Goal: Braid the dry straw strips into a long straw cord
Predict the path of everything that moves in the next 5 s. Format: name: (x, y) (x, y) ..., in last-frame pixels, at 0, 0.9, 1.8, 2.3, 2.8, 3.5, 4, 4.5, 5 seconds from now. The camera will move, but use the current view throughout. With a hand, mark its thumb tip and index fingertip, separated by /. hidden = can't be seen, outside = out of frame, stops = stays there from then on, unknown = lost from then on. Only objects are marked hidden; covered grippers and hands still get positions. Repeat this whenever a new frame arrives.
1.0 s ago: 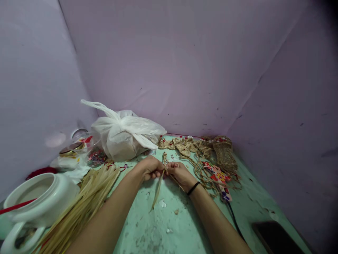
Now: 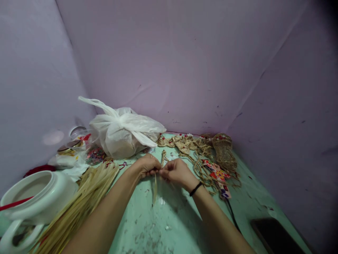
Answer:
dry straw strip: hidden (115, 193) (142, 193) (150, 196) (165, 201) (172, 201) (181, 201) (177, 201) (173, 201)
left hand: (162, 169)/(158, 171) (127, 166)/(125, 167) (157, 172)/(156, 175) (163, 170)/(159, 173) (173, 168)/(162, 171) (171, 169)/(160, 170) (163, 171)/(161, 171) (161, 172)/(159, 175) (161, 172)/(156, 172)

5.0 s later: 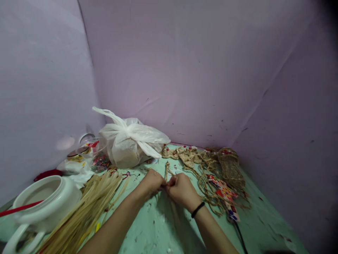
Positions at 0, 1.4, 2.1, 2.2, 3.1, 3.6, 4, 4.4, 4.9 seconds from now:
dry straw strip: (176, 219) (183, 220) hidden hidden hidden hidden hidden hidden hidden
left hand: (165, 185)/(160, 184) (164, 185)/(163, 186) (154, 188)/(154, 191) (151, 187)/(151, 191) (155, 182)/(153, 185) (161, 186)/(160, 189) (165, 184)/(161, 188) (166, 183)/(164, 183) (165, 184)/(163, 187)
right hand: (169, 188)/(167, 193) (165, 186)/(166, 187) (164, 184)/(165, 186) (164, 184)/(165, 187) (165, 185)/(165, 186) (165, 185)/(166, 187) (166, 185)/(166, 186) (167, 185)/(166, 184) (167, 185)/(168, 187)

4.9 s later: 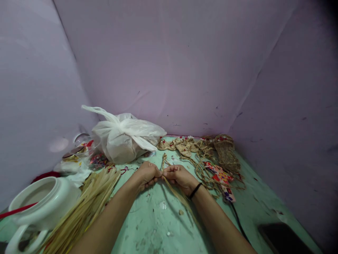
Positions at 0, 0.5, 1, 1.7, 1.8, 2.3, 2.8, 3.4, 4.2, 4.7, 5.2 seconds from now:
left hand: (161, 175)/(160, 177) (162, 175)/(161, 178) (161, 176)/(158, 179) (160, 176)/(159, 177) (160, 176)/(159, 177) (157, 180)/(156, 183) (161, 182)/(158, 183) (160, 180)/(157, 179) (159, 178)/(157, 179) (160, 186)/(159, 187) (160, 178)/(161, 183)

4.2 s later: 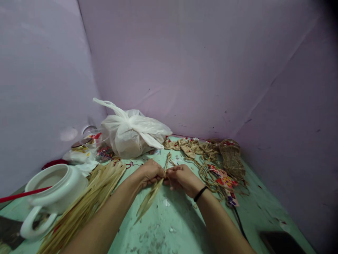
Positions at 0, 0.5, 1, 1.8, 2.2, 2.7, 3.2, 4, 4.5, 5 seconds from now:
dry straw strip: hidden hidden hidden hidden hidden (102, 193) (145, 169) (190, 197) (192, 205) (193, 207)
left hand: (165, 175)/(163, 177) (166, 183)/(163, 184) (165, 176)/(166, 180) (168, 179)/(168, 180) unknown
right hand: (168, 172)/(168, 175) (167, 177)/(167, 178) (166, 178)/(167, 178) (194, 176)/(191, 180) (142, 165)/(141, 166) (108, 165)/(112, 167) (134, 126)/(142, 130) (174, 175)/(174, 178) stops

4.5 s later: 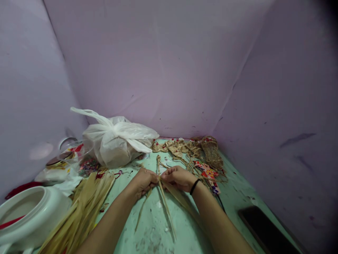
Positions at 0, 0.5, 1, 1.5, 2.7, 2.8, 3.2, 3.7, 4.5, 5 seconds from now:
right hand: (163, 179)/(163, 179) (164, 179)/(163, 181) (163, 183)/(163, 183) (161, 186)/(160, 188) (156, 180)/(162, 181) (157, 179)/(162, 182) (158, 180)/(161, 185) (164, 184)/(162, 182) (166, 185)/(165, 187) (161, 188)/(161, 192)

